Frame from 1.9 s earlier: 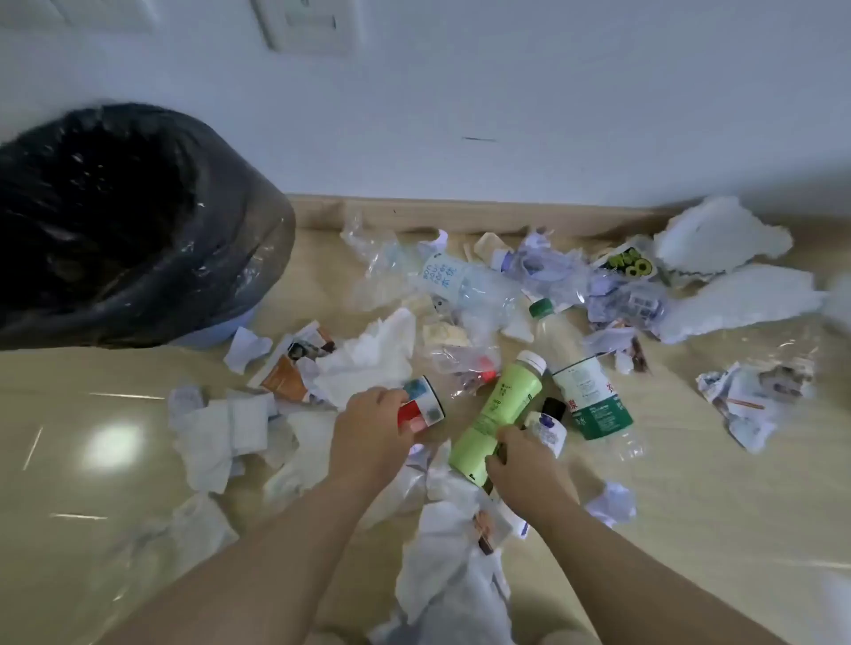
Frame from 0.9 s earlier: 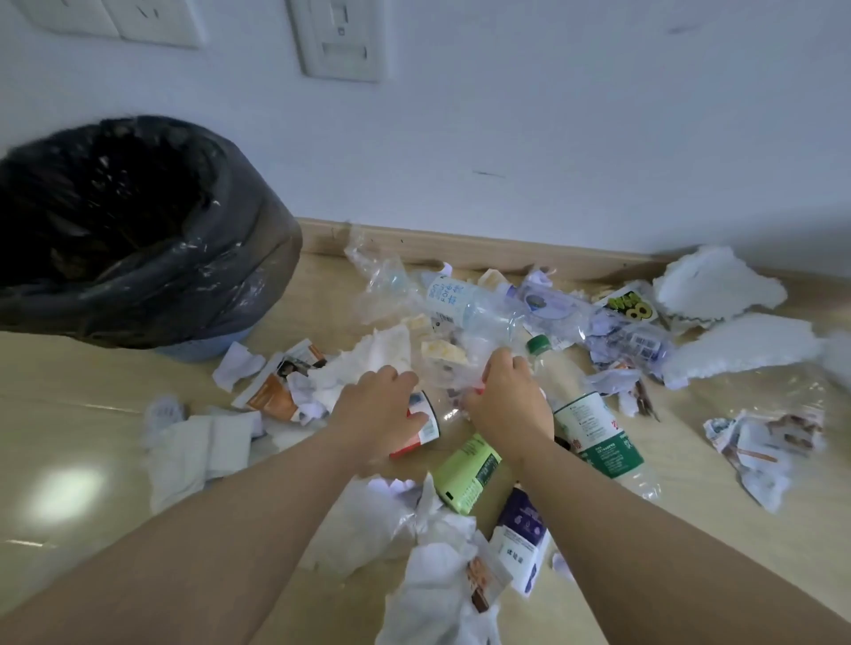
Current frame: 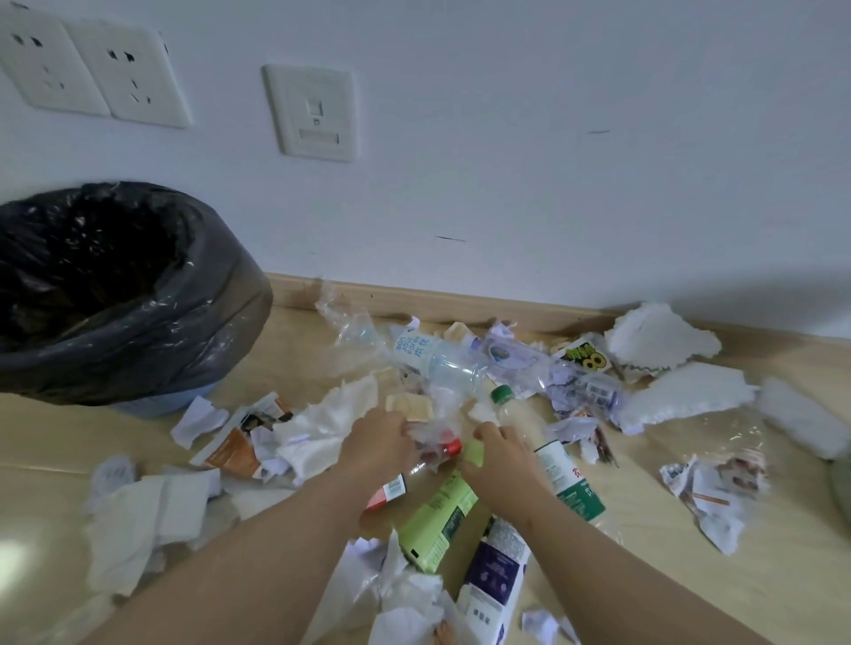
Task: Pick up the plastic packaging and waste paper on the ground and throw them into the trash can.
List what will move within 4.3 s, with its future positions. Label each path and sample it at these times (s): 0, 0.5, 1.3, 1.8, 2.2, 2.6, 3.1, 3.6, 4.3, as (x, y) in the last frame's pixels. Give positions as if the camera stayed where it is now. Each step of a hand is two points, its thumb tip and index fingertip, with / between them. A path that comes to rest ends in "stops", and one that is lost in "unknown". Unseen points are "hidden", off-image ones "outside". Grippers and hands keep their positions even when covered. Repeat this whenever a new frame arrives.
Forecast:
crumpled clear plastic bag: (436, 419) (429, 362) (496, 363) (451, 349) (442, 287) (400, 237) (377, 224) (408, 250) (142, 207)
clear plastic wrapper: (348, 330) (348, 330) (347, 321) (371, 289) (340, 211) (287, 207) hidden hidden hidden
left hand: (403, 433)/(407, 428) (397, 326)/(411, 344) (386, 383)/(398, 367) (345, 268)/(343, 247) (320, 239)/(303, 206) (279, 235)/(294, 227) (356, 211)/(374, 199) (374, 181)/(388, 207) (43, 190)/(43, 181)
right hand: (464, 457)/(472, 425) (425, 410)/(472, 342) (481, 425)/(478, 431) (474, 382)/(472, 391) (456, 282)/(462, 296) (481, 188)/(460, 187) (394, 177)/(399, 217) (423, 243)/(450, 239) (337, 284)/(330, 273)

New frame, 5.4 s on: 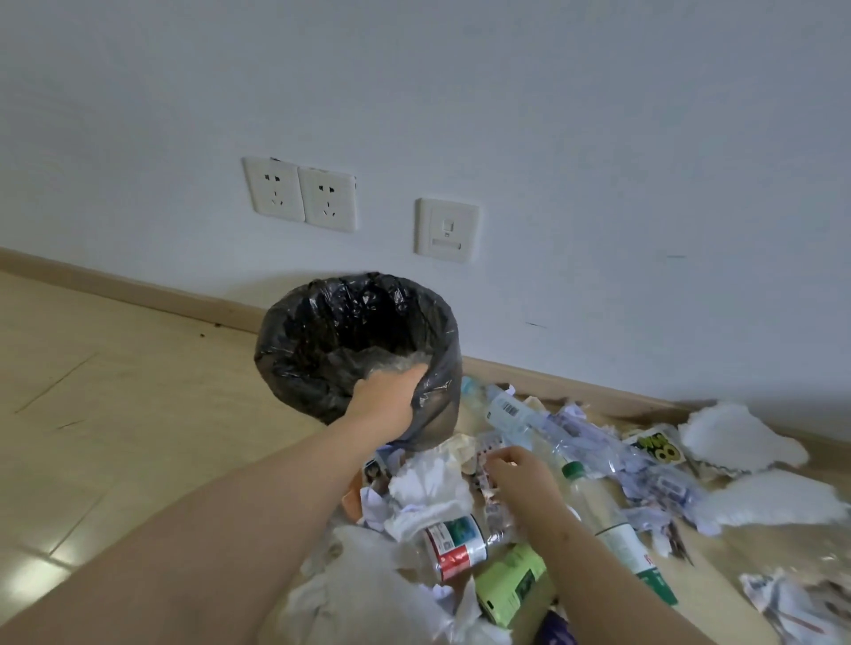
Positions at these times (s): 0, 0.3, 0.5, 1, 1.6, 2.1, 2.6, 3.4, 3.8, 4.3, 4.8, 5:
crinkled clear plastic film: hidden hidden hidden (161, 629) (161, 629) (161, 629) (161, 629) (332, 571) (385, 578) (528, 473) (518, 497) (549, 500)
crumpled white tissue: hidden outside outside outside (548, 582) (598, 606) stops
left hand: (408, 400)/(422, 369) (461, 495)/(475, 491) (442, 578)/(460, 564) outside/(417, 622) (425, 593)/(452, 545) (402, 580)/(411, 554) outside/(224, 629) (353, 616)/(376, 571) (353, 576)/(379, 569) (508, 463)/(525, 454) (485, 491)/(512, 490) (512, 490)/(539, 490)
right hand: (495, 462)/(483, 463) (484, 544)/(473, 527) outside outside (504, 593)/(497, 576) (501, 599)/(484, 524) outside outside/(413, 601) (468, 602)/(468, 589) (552, 535)/(539, 540) (652, 539)/(647, 516) (707, 574)/(701, 546)

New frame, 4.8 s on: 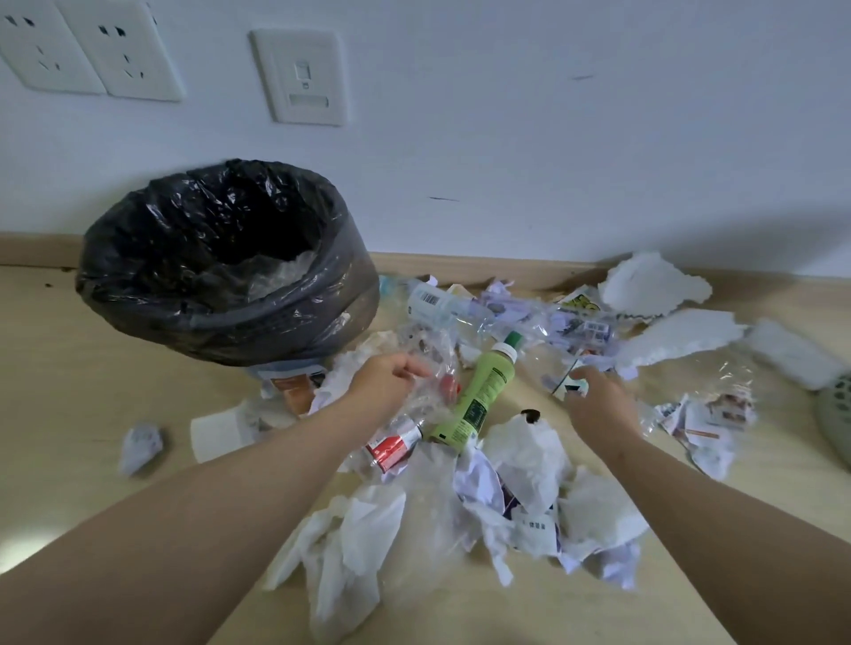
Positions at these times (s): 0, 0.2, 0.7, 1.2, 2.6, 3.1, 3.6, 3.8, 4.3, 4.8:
crinkled clear plastic film: (428, 379) (458, 374) (471, 391) (475, 400) (328, 198) (373, 191) (356, 126) (452, 122) (390, 199) (153, 138)
clear plastic sleeve: (715, 383) (715, 383) (715, 383) (711, 384) (459, 149) hidden hidden hidden hidden hidden
left hand: (405, 383)/(432, 376) (432, 376)/(458, 369) (468, 383)/(476, 366) (480, 392)/(485, 376) (335, 185)/(332, 184) (397, 120)/(318, 118) (343, 132)/(236, 65) (440, 177)/(446, 96) (431, 186)/(399, 190) (166, 159)/(71, 83)
right hand: (574, 391)/(570, 371) (624, 409)/(619, 388) (680, 404)/(686, 380) (663, 403)/(685, 371) (526, 155)/(512, 148) (379, 236)/(371, 228) (429, 68)/(454, 112) (569, 45)/(513, 69) (406, 214)/(408, 150) (430, 259)/(429, 251)

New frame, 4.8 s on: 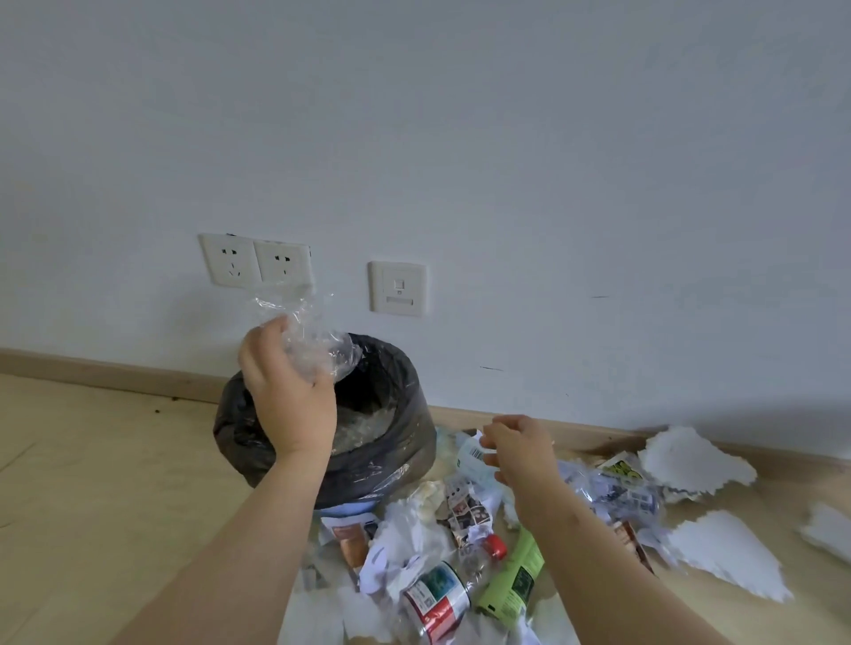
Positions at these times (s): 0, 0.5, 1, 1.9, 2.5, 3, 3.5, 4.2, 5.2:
crinkled clear plastic film: (308, 339) (337, 384) (359, 390) (342, 385) stops
long white tissue: outside outside outside outside outside outside outside (458, 644) outside
crumpled white tissue: (578, 642) (578, 642) (578, 642) (578, 642) (578, 642) (578, 642) (578, 642) (578, 642) (558, 637)
left hand: (318, 355)/(280, 315) (376, 423)/(362, 419) (359, 399)/(351, 383) (443, 457)/(459, 457) outside (415, 618)/(412, 623) outside (436, 624)/(429, 639) outside
right hand: (488, 431)/(486, 422) (478, 453)/(474, 452) (483, 492)/(478, 499) (526, 522)/(524, 528) outside outside outside/(518, 634) (550, 617)/(538, 580) (586, 642)/(561, 611)

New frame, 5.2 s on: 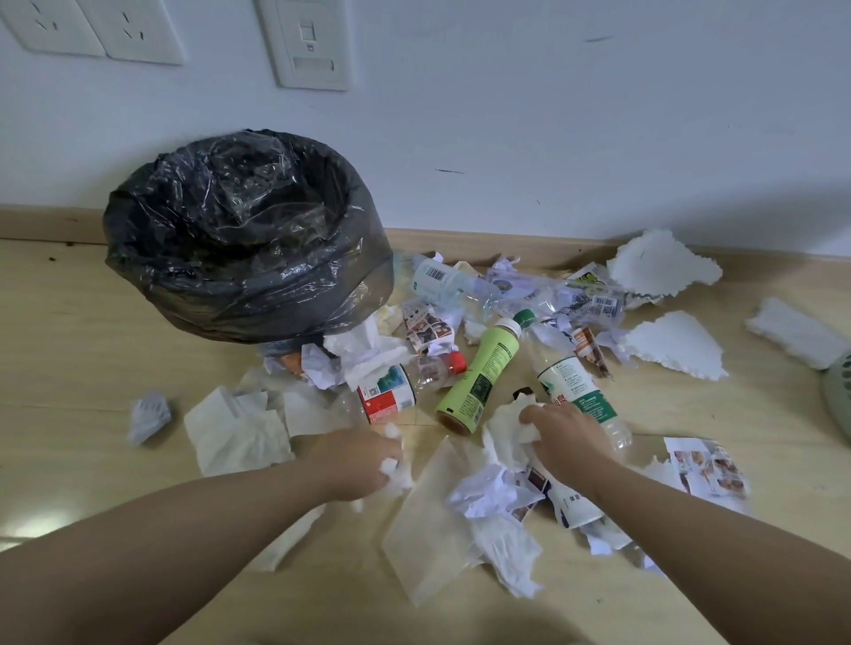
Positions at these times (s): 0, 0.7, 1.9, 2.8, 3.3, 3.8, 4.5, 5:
long white tissue: (394, 463) (376, 370) (394, 443) (393, 407) (418, 285) (160, 78) (225, 221) (225, 221)
crumpled white tissue: (512, 426) (511, 304) (533, 460) (496, 391) hidden hidden hidden hidden
left hand: (389, 467)/(397, 463) (382, 326)/(382, 326) (405, 406)/(401, 394) (420, 363)/(409, 368) (419, 289)/(424, 262) (153, 123)/(130, 75) (367, 306)/(381, 302) outside/(298, 563)
right hand: (538, 427)/(517, 406) (543, 309)/(535, 311) (556, 449)/(535, 414) (519, 366)/(512, 353) (447, 267)/(405, 285) (373, 226)/(355, 238) (416, 376)/(411, 381) outside/(402, 600)

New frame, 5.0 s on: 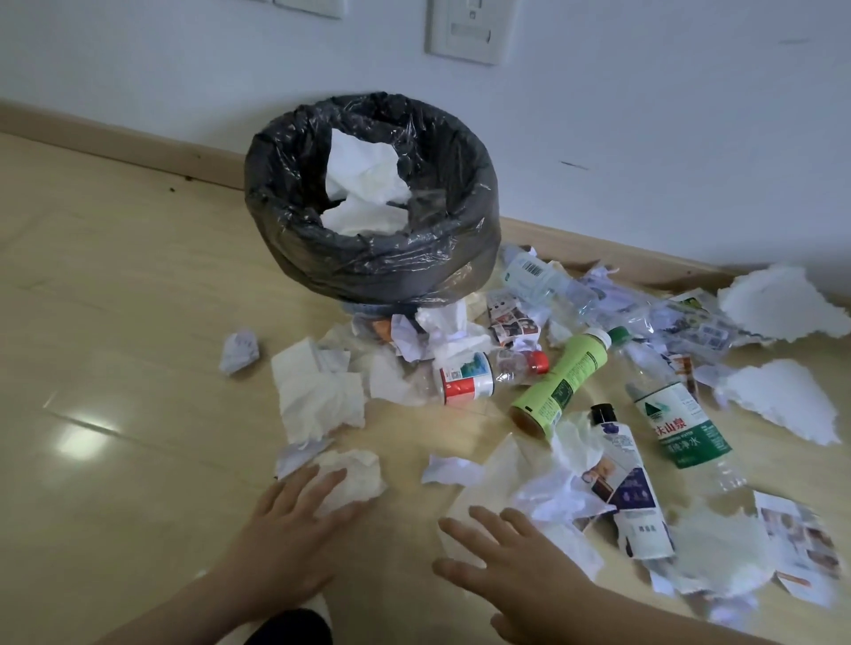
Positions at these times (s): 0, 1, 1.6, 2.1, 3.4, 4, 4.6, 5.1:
frosted flat plastic bag: (492, 492) (486, 402) (477, 430) (469, 245) (374, 199) stops
crumpled white paper scrap: hidden hidden hidden hidden outside outside (393, 582) (388, 593)
small folded paper scrap: hidden (209, 608) hidden hidden hidden (224, 598) (205, 590) (256, 531)
left hand: (326, 599)/(356, 521) (416, 435)/(407, 395) (445, 388)/(462, 366) (407, 205)/(434, 196) (258, 550)/(274, 527) (219, 595)/(222, 559) (195, 557)/(199, 523) (137, 600)/(146, 568)
right hand: outside/(453, 583) (517, 344)/(516, 350) (487, 369)/(486, 375) (513, 366)/(514, 371) outside/(389, 624) outside (378, 581)/(389, 582) (369, 596)/(391, 597)

